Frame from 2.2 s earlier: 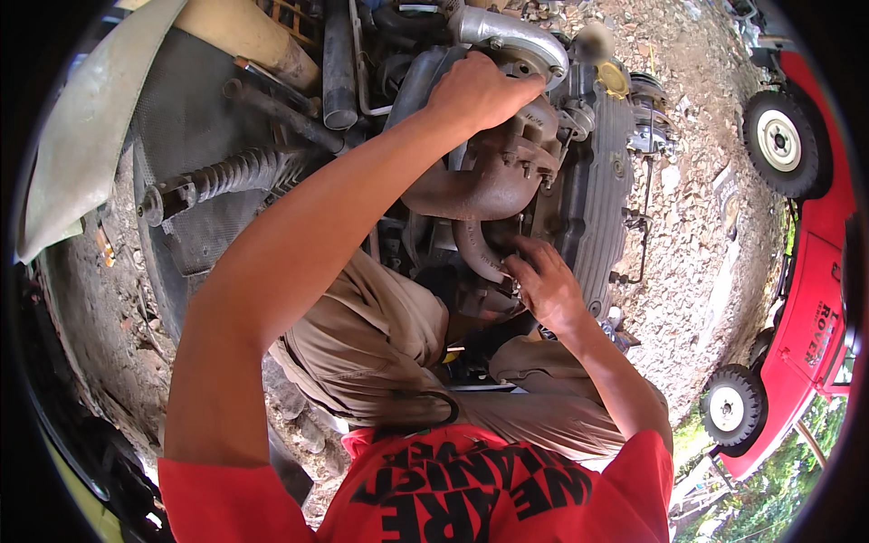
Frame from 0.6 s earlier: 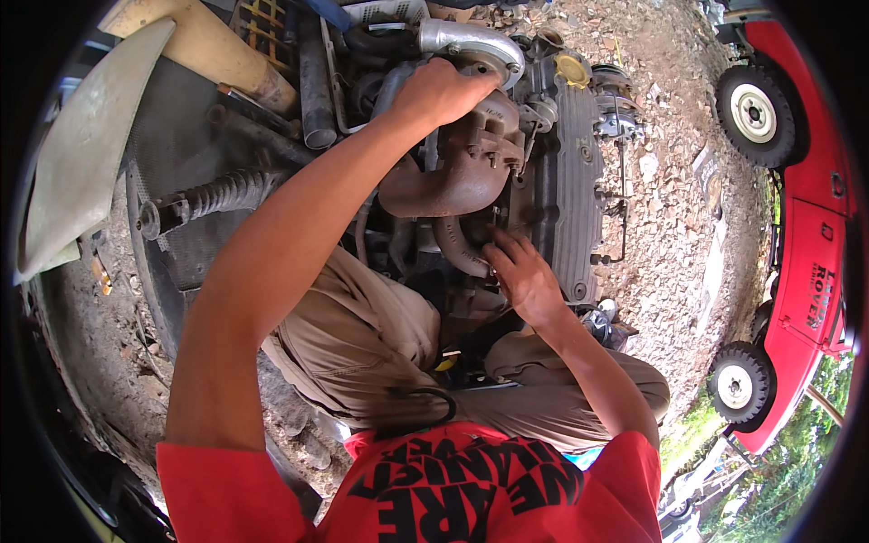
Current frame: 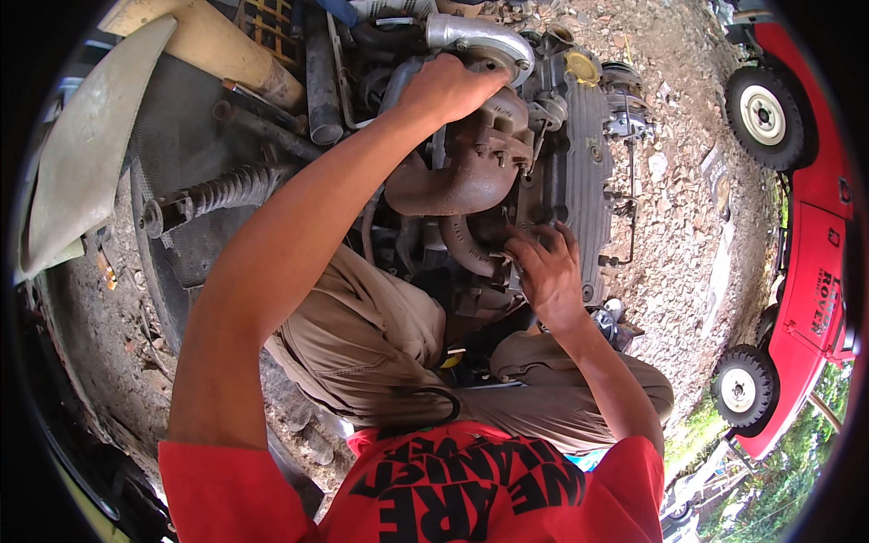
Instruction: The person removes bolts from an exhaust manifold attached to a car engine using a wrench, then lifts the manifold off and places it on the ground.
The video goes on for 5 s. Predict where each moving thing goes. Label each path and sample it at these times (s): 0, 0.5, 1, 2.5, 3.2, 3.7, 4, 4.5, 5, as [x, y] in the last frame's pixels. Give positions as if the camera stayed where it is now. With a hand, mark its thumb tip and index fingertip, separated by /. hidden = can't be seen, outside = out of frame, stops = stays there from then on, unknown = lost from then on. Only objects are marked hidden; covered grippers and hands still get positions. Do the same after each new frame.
metal combination wrench: [508, 261] [520, 228] [523, 188] [512, 253] [512, 246] [526, 192] [526, 183] [523, 189] [532, 182]
right hand: [521, 262]/[515, 244] [527, 227]/[532, 213] [529, 178]/[542, 164] [528, 258]/[518, 233] [517, 249]/[514, 230] [535, 182]/[541, 179] [530, 170]/[533, 169] [528, 182]/[535, 172] [533, 164]/[536, 162]

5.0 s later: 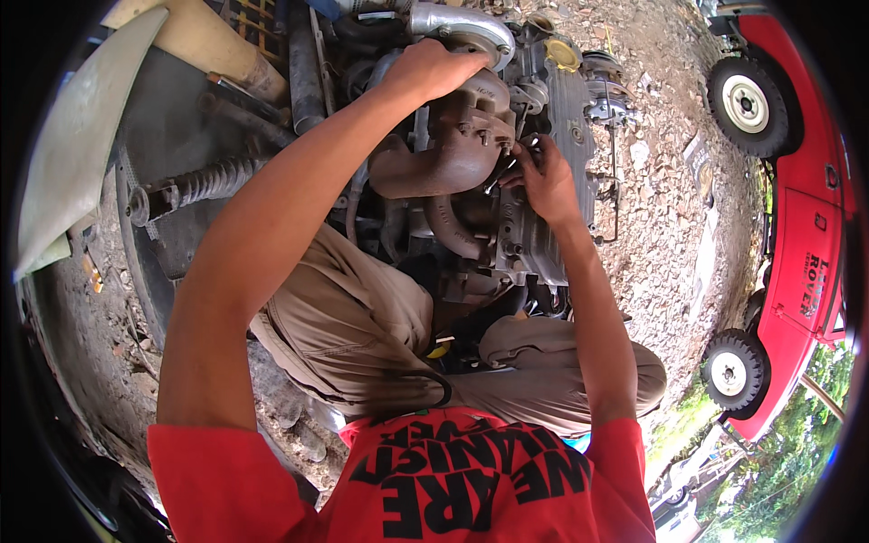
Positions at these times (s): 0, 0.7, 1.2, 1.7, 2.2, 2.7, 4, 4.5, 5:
metal combination wrench: [516, 166] [536, 163] [543, 163] [528, 178] [504, 206] [500, 238] [496, 240] [518, 199] [504, 184]
left hand: [483, 66]/[443, 63] [483, 60]/[443, 61] [495, 57]/[468, 66] [487, 58]/[458, 61] [489, 66]/[459, 66] [474, 62]/[472, 58] [491, 62]/[456, 69] stops
right hand: [516, 147]/[519, 146] [537, 151]/[540, 159] [559, 150]/[553, 157] [537, 168]/[538, 168] [498, 208]/[504, 191] [512, 246]/[500, 227] [508, 245]/[503, 229] [528, 199]/[533, 195] [507, 187]/[516, 174]

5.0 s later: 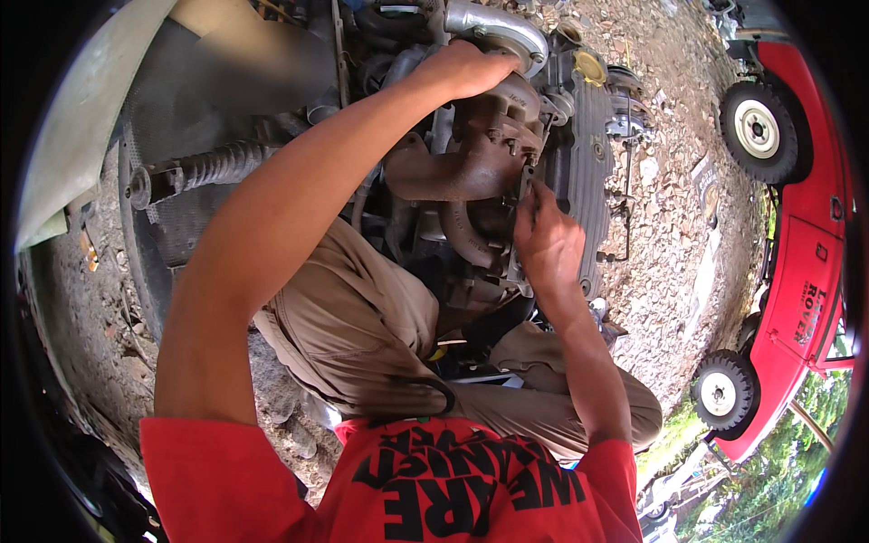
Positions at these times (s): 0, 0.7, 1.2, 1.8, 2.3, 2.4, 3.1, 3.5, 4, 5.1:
metal combination wrench: [524, 194] [535, 207] [525, 222] [531, 199] [526, 189] [526, 191] [526, 189] [526, 186] [547, 174] [525, 187]
right hand: [527, 198]/[537, 185] [550, 198]/[556, 194] [514, 229]/[526, 213] [528, 205]/[539, 195] [523, 190]/[522, 181] [530, 191]/[532, 185] [516, 184]/[525, 176] [525, 183]/[529, 175] [538, 179]/[532, 185] [529, 185]/[529, 176]

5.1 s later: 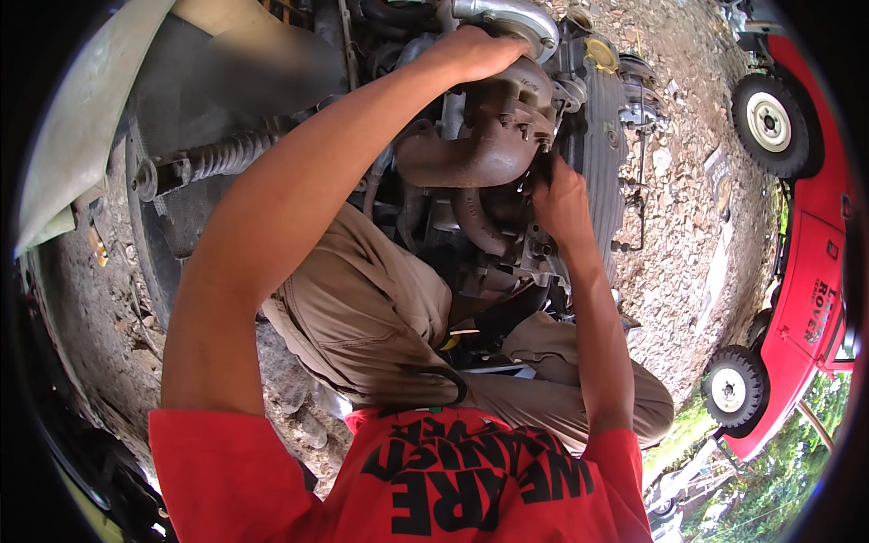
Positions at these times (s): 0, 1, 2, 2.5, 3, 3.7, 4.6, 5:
metal combination wrench: [538, 174] [544, 164] [534, 197] [543, 203] [543, 169] [543, 184] [538, 173] [538, 172]
right hand: [541, 172]/[541, 162] [539, 174]/[540, 166] [521, 210]/[530, 181] [519, 205]/[536, 185] [540, 181]/[545, 165] [532, 194]/[540, 174] [540, 172]/[541, 157] [539, 172]/[537, 161]

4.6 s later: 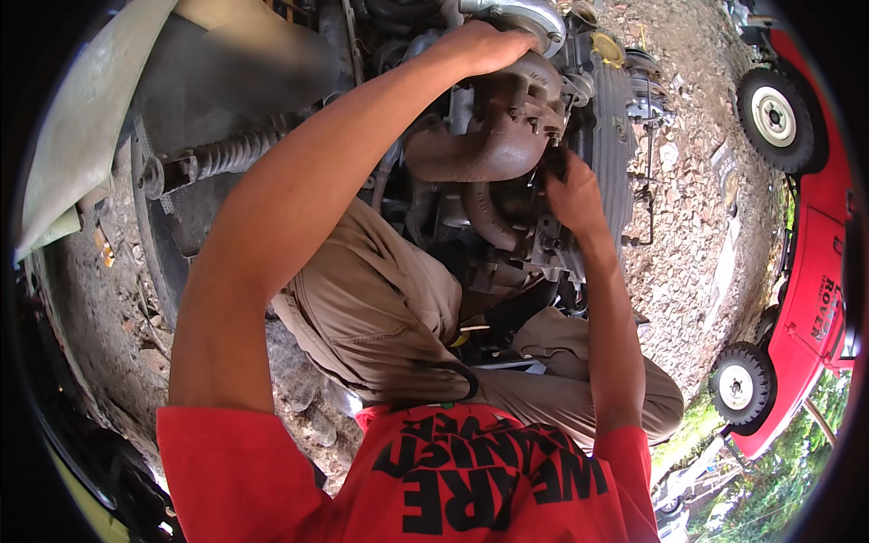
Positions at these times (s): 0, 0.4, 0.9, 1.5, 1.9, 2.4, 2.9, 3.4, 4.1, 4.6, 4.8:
metal combination wrench: [547, 168] [547, 167] [560, 164] [550, 182] [553, 169] [547, 179] [551, 167] [546, 167] [567, 166] [547, 208] [539, 213]
right hand: [549, 166]/[549, 152] [548, 167]/[546, 156] [552, 179]/[560, 163] [536, 200]/[542, 174] [544, 188]/[547, 168] [535, 198]/[541, 178] [540, 183]/[554, 174] [547, 169]/[550, 157] [568, 177]/[569, 170] [554, 222]/[558, 206] [544, 234]/[549, 212]

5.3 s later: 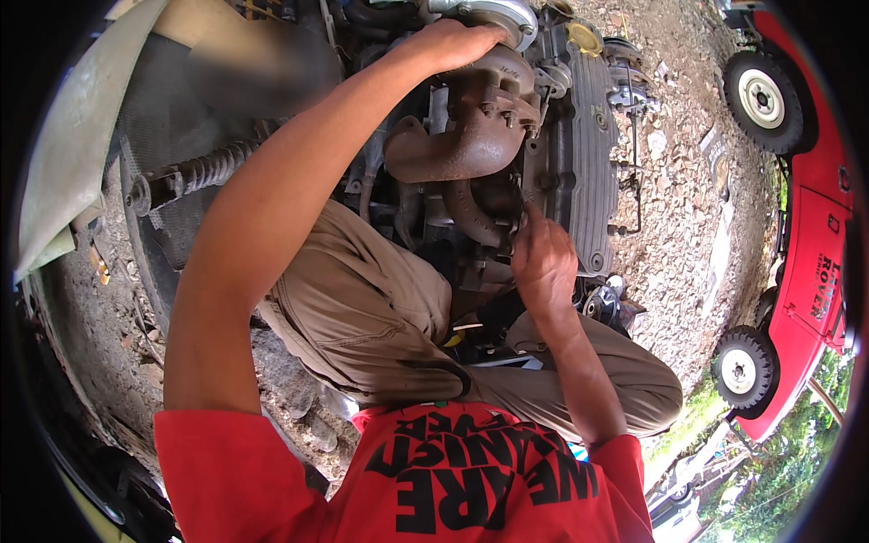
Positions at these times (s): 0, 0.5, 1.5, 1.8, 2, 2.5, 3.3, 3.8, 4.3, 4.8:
metal combination wrench: [523, 208] [523, 207] [542, 152] [534, 146] [532, 151] [560, 170] [522, 207] [513, 204] [538, 168] [554, 145]
left hand: [502, 40]/[504, 35] [508, 43]/[507, 38] [505, 38]/[483, 40] [507, 36]/[482, 39] [510, 38]/[485, 41] [510, 35]/[497, 44] [508, 34]/[485, 42] [509, 35]/[468, 42] [506, 35]/[471, 42] [502, 36]/[488, 39]
right hand: [528, 227]/[532, 206] [528, 224]/[531, 201] [542, 145]/[546, 147] [537, 136]/[549, 114] [544, 122]/[553, 110] [561, 151]/[571, 152] [522, 221]/[531, 209] [506, 233]/[519, 206] [543, 158]/[547, 156] [569, 125]/[572, 135]

